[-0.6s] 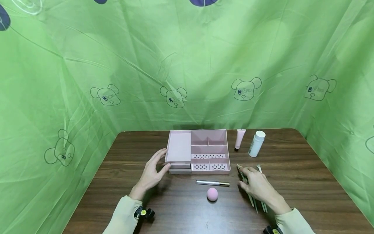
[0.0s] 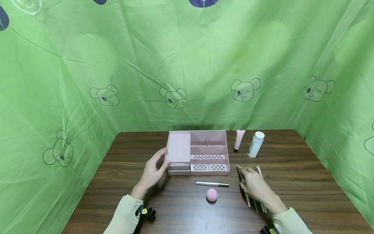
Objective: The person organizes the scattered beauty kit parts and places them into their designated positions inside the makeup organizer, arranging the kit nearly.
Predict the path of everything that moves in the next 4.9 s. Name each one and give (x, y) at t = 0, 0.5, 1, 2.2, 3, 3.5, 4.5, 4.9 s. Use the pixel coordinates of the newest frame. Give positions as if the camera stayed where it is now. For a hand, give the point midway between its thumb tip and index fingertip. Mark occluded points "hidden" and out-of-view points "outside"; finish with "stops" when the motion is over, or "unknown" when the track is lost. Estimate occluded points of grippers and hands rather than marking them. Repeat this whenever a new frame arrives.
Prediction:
white makeup brush with dark bristles: (244, 187) (241, 187) (241, 186) (240, 170) (226, 161) (217, 156) (199, 151) (191, 149)
right hand: (241, 178) (238, 178) (240, 180) (237, 163) (222, 154) (214, 150) (196, 143) (188, 141)

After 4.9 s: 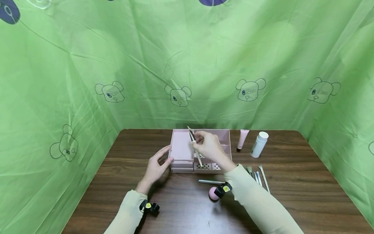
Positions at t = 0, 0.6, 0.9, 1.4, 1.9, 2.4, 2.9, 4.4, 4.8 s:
white makeup brush with dark bristles: (195, 147) (188, 142) (185, 141) (180, 140) (176, 142) stops
right hand: (192, 140) (185, 135) (182, 134) (177, 134) (174, 134) (174, 135) (174, 135) (191, 138) (198, 140)

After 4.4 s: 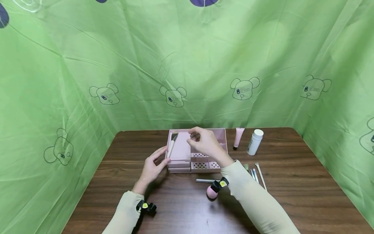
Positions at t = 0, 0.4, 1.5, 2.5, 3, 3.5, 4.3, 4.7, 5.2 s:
right hand: (187, 137) (193, 139) (207, 143) (219, 146) (225, 151) (231, 154) (240, 159) (242, 160) (245, 163)

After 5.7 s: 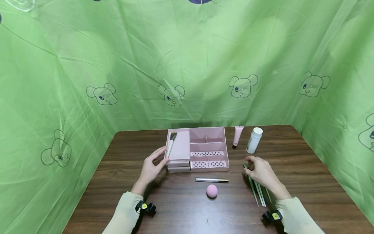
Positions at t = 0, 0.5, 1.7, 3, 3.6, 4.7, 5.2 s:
green makeup brush: (252, 185) (252, 185) (245, 185) (246, 176) (241, 168) (225, 152) (217, 148)
right hand: (245, 165) (246, 170) (243, 176) (242, 162) (236, 154) (220, 139) (212, 135)

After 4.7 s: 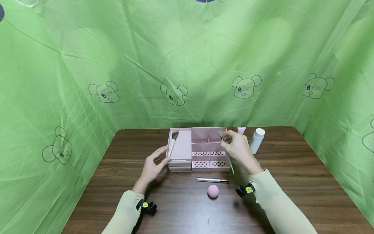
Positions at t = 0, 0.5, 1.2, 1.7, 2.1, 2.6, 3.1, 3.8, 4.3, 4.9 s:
green makeup brush: (227, 153) (220, 149) (208, 145) (198, 141) (193, 139) (187, 138) (180, 139) (175, 142) stops
right hand: (222, 139) (214, 135) (203, 132) (193, 128) (188, 127) (183, 125) (177, 126) (175, 129) (176, 129) (180, 128)

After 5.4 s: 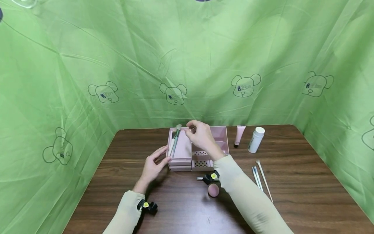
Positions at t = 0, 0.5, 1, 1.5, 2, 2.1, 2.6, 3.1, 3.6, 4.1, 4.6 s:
right hand: (185, 128) (189, 129) (196, 130) (205, 131) (217, 133) (219, 134) (229, 138) (239, 143) (251, 149) (258, 157) (261, 164)

